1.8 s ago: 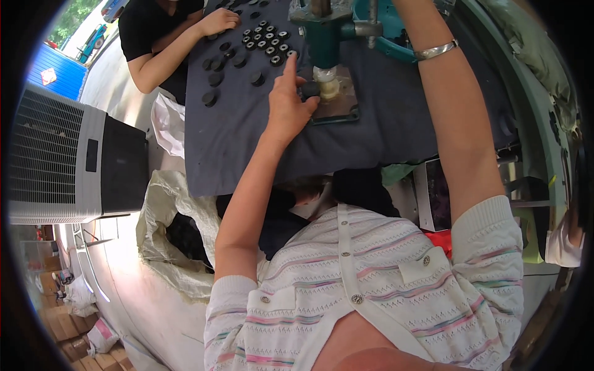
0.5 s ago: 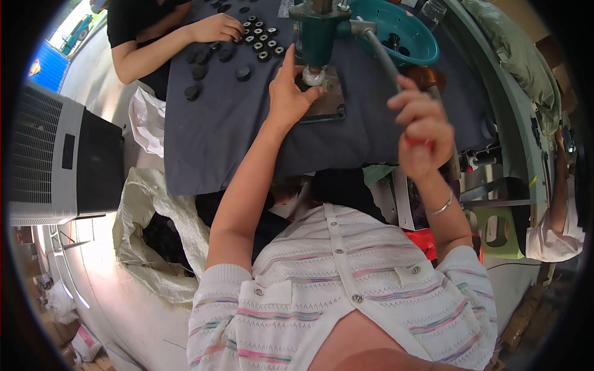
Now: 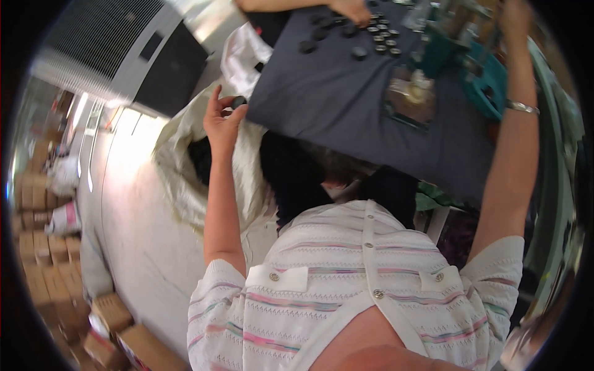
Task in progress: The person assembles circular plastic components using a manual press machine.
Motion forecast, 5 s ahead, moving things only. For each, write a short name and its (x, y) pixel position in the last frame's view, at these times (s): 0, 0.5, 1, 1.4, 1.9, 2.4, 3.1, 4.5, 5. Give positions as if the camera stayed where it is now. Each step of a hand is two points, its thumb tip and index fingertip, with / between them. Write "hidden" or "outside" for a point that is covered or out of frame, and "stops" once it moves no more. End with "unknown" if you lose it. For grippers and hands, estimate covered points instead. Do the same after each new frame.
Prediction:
metal press lever with red knob: (485, 64) (485, 44) (487, 46) (476, 55) (478, 56) (486, 58) (489, 94) (485, 41) (482, 44)
round black plastic cap: (307, 46) (307, 46) (302, 46) (358, 71) (408, 90) (408, 90) (409, 90) (242, 103) hidden
left hand: (245, 107)/(221, 86) (296, 68)/(279, 45) (305, 55)/(287, 30) (355, 82)/(344, 43) (410, 100)/(405, 57) (411, 97)/(404, 55) (410, 100)/(404, 54) (254, 107)/(243, 94) (301, 74)/(296, 58)

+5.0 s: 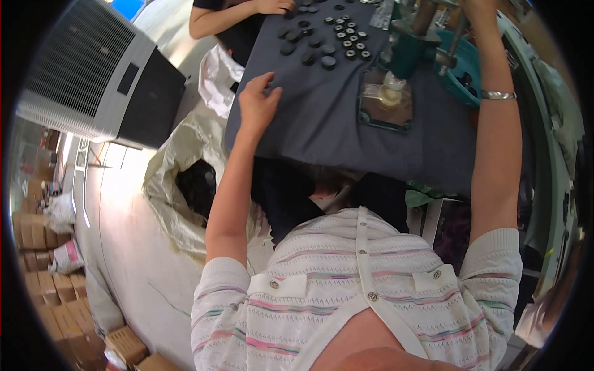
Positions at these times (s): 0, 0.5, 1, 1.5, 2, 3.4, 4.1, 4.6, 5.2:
metal press lever with red knob: (458, 35) (459, 38) (456, 42) (454, 44) (454, 45) (454, 98) (468, 30) (461, 37) (457, 41)
round black plastic cap: (308, 58) (308, 58) (312, 66) (379, 92) (386, 93) (382, 94) (357, 88) hidden hidden
left hand: (277, 90)/(271, 74) (311, 66)/(299, 41) (314, 74)/(302, 47) (376, 103)/(375, 64) (390, 100)/(386, 60) (385, 100)/(381, 58) (358, 97)/(343, 60) (239, 123)/(224, 105) (312, 78)/(292, 51)

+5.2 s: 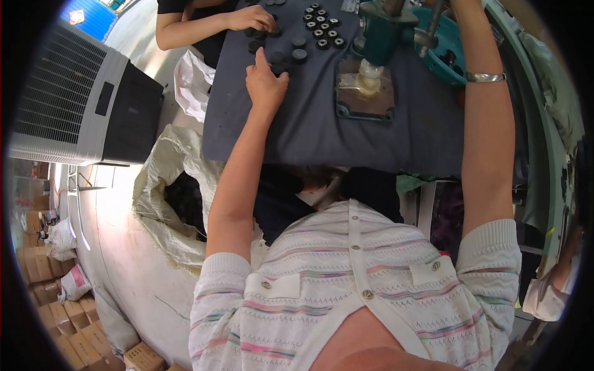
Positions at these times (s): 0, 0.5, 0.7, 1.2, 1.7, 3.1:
metal press lever with red knob: (435, 19) (435, 21) (426, 26) (431, 25) (440, 31) hidden
round black plastic cap: (279, 69) (284, 70) (330, 76) (365, 83) (362, 82) hidden
left hand: (284, 75)/(261, 50) (286, 75)/(261, 48) (327, 81)/(310, 38) (370, 91)/(357, 45) (371, 93)/(350, 45) (192, 175)/(167, 164)

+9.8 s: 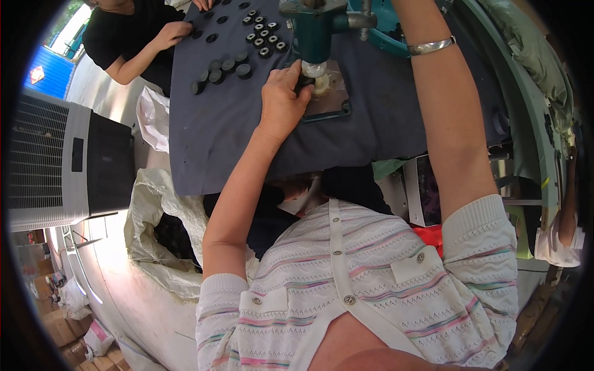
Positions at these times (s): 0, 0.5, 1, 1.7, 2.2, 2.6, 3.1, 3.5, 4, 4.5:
metal press lever with red knob: (367, 7) (365, 4) (399, 10) (400, 24) (396, 64) (389, 13) outside (388, 27) (391, 72) outside
round black plastic cap: (304, 82) (307, 83) (316, 82) (312, 81) (314, 82) (309, 81) (305, 81) (307, 82) (311, 88) (248, 103)
left hand: (309, 89)/(303, 61) (314, 88)/(299, 50) (323, 86)/(306, 47) (318, 87)/(301, 49) (318, 86)/(303, 45) (318, 90)/(298, 46) (313, 89)/(288, 52) (317, 87)/(293, 50) (320, 88)/(294, 48) (256, 108)/(234, 86)

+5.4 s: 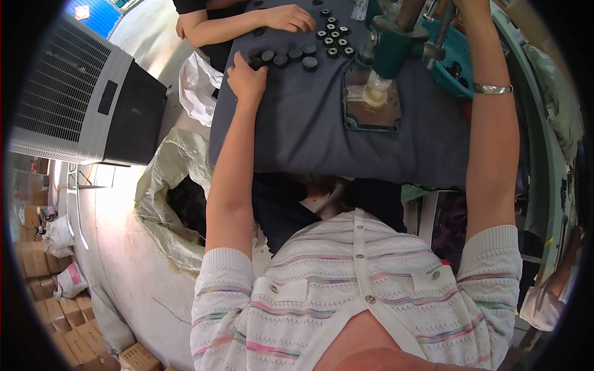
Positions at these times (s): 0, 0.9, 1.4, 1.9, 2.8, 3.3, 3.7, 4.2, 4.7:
metal press lever with red knob: (445, 26) (435, 38) (437, 38) (441, 53) (448, 91) (455, 87) (463, 81) (440, 19) (439, 24)
round black plastic cap: (255, 63) (332, 90) (369, 92) (369, 94) (365, 93) (366, 93) (367, 90) (207, 149) hidden
left hand: (266, 68)/(240, 52) (333, 99)/(323, 59) (371, 100)/(367, 57) (375, 100)/(363, 58) (366, 99)/(360, 58) (365, 96)/(357, 56) (376, 98)/(360, 56) (213, 152)/(198, 136) (254, 103)/(234, 83)

